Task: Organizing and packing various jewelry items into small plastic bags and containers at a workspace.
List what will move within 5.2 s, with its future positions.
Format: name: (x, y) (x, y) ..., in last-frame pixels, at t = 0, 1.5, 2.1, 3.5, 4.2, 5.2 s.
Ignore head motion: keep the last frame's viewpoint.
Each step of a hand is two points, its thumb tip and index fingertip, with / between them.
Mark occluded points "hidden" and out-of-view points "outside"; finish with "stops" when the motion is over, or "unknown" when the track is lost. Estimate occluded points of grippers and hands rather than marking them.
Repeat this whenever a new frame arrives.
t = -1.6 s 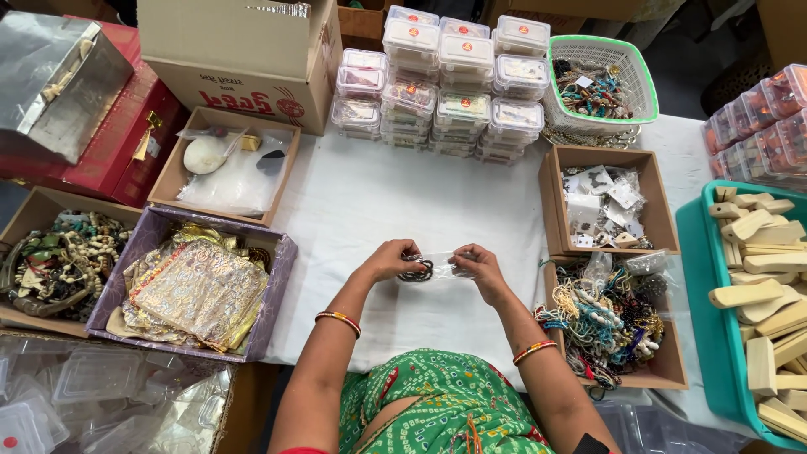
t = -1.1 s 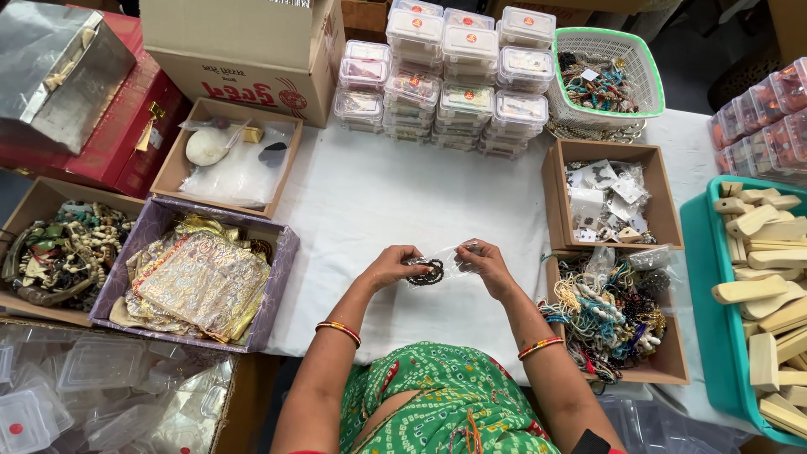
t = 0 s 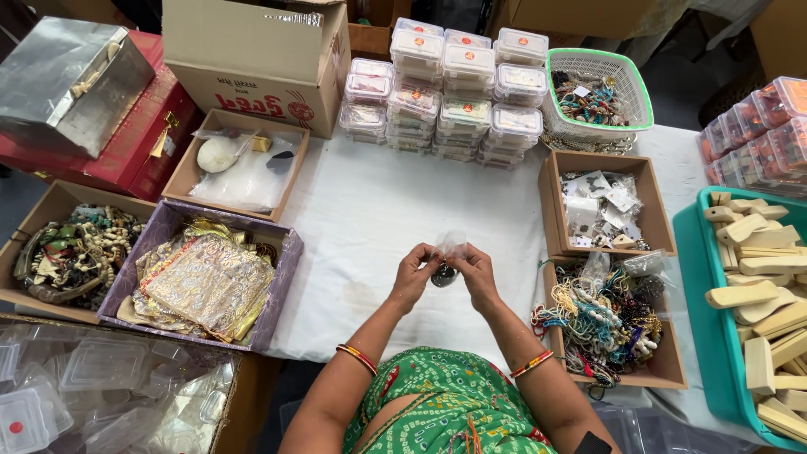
small clear plastic bag: (446, 259) (432, 283) (436, 276) stops
left hand: (441, 256)/(441, 260) (417, 300)/(423, 292) (427, 293)/(421, 296) (437, 298)/(435, 289) (437, 283)/(426, 276) (432, 270)/(425, 262)
right hand: (448, 259)/(448, 258) (439, 321)/(433, 305) (444, 291)/(448, 286) (445, 302)/(439, 294) (443, 291)/(449, 277) (451, 286)/(459, 258)

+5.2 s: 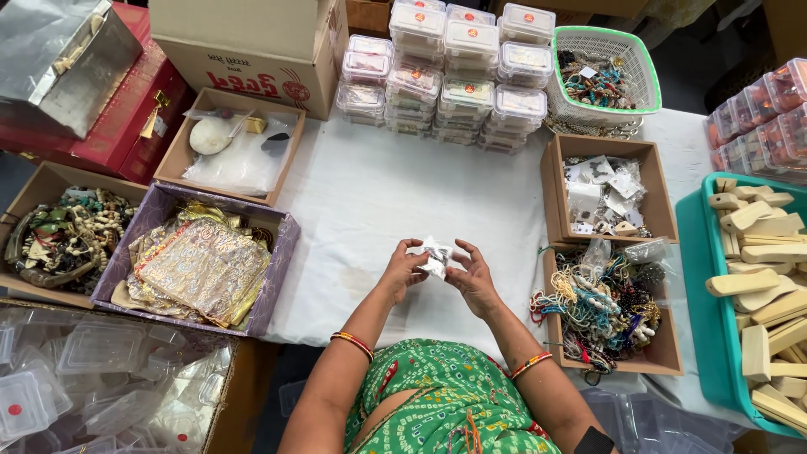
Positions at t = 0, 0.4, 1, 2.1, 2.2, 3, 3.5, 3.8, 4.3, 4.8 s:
dark beaded bracelet: (435, 257) (438, 269) (436, 265) (388, 261) (386, 258) (378, 259) (389, 267) (426, 261) (447, 251) (402, 257)
small clear plastic bag: (435, 257) (438, 269) (436, 260) (386, 259) (385, 256) (377, 257) (389, 266) (427, 257) (447, 249) (402, 256)
small clear hinged plastic box: hidden hidden hidden (162, 337) (164, 332) (140, 339) (220, 264) (381, 243) (401, 247) (398, 248)
left hand: (428, 253)/(421, 244) (432, 252)/(432, 252) (434, 243)/(433, 250) (178, 339)/(135, 335) (180, 338)/(144, 333) (147, 356)/(115, 329) (234, 278)/(213, 283) (383, 266)/(382, 247) (410, 277)/(390, 249) (403, 280)/(383, 240)
right hand: (447, 269)/(456, 241) (445, 272)/(443, 258) (447, 253)/(444, 245) (415, 252)/(420, 247) (416, 251)/(421, 246) (411, 250)/(417, 246) (416, 259)/(421, 253) (446, 254)/(449, 246) (454, 252)/(453, 239) (408, 260)/(411, 247)

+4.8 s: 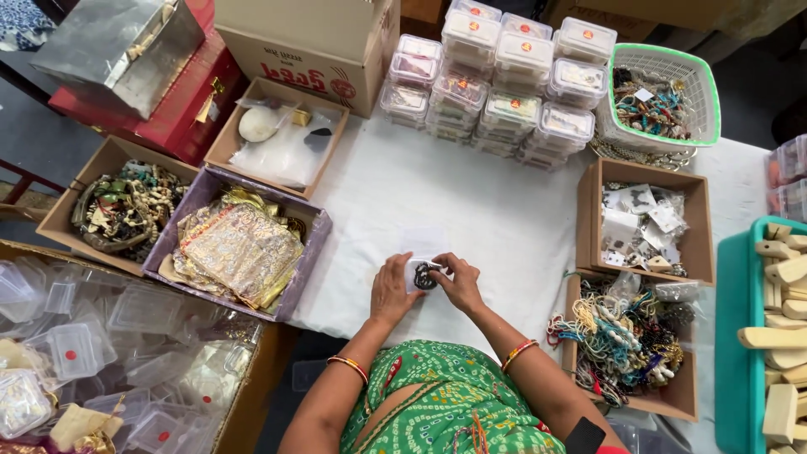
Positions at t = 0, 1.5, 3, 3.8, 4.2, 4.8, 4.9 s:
dark beaded bracelet: (425, 276) (418, 264) (418, 264) (422, 258) (421, 226) (411, 254) (410, 254)
small clear plastic bag: (425, 275) (418, 264) (418, 264) (422, 257) (422, 225) (412, 251) (411, 251)
small clear hinged plastic box: (422, 262) (431, 263) (428, 266) (425, 261) (394, 218) (370, 171) (370, 171)
left hand: (423, 294)/(409, 253) (420, 263)/(402, 238) (407, 287)/(418, 259) (415, 288)/(414, 232) (392, 236)/(380, 193) (235, 244)/(225, 237) (236, 241)/(223, 232)
right hand: (430, 274)/(435, 261) (434, 265)/(461, 249) (434, 291)/(441, 273) (428, 257)/(446, 251) (440, 230)/(449, 224) (434, 251)/(441, 250) (432, 251)/(438, 249)

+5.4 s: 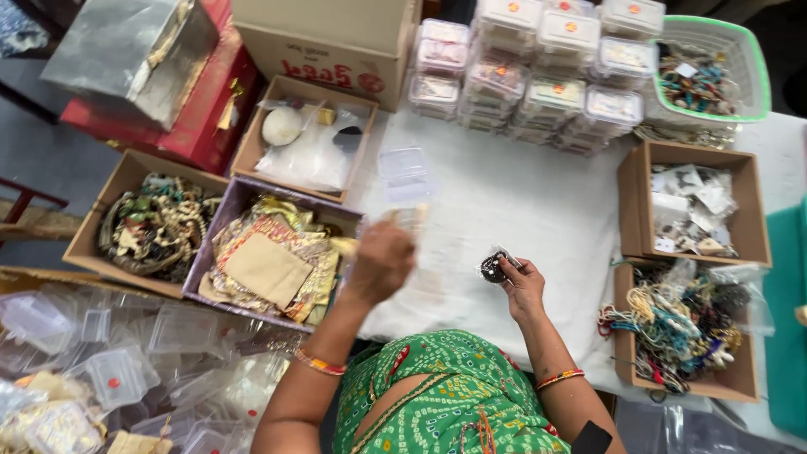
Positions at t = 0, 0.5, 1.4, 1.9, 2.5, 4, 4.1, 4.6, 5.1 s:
dark beaded bracelet: (494, 267) (551, 296) (512, 272) (497, 262) (481, 251) (454, 239) (454, 240) hidden hidden
small clear plastic bag: (496, 264) (553, 293) (514, 268) hidden hidden hidden hidden hidden hidden
gold patterned drawstring pouch: (391, 231) (443, 197) (487, 220) (480, 231) (466, 236) (448, 233) (447, 234) (458, 237) (458, 237)
left hand: (411, 246)/(406, 241) (453, 203)/(461, 195) (480, 253)/(497, 240) (485, 278)/(506, 260) (475, 289)/(490, 267) (462, 286)/(475, 266) (461, 286)/(475, 267) (466, 244)/(443, 214) (457, 249)/(441, 222)
right hand: (505, 260)/(510, 258) (554, 291)/(561, 291) (504, 260)/(510, 262) (502, 259)/(508, 254) (492, 269)/(492, 263) (443, 258)/(440, 233) (445, 258)/(441, 234) (441, 256)/(442, 225) (440, 259)/(445, 227)

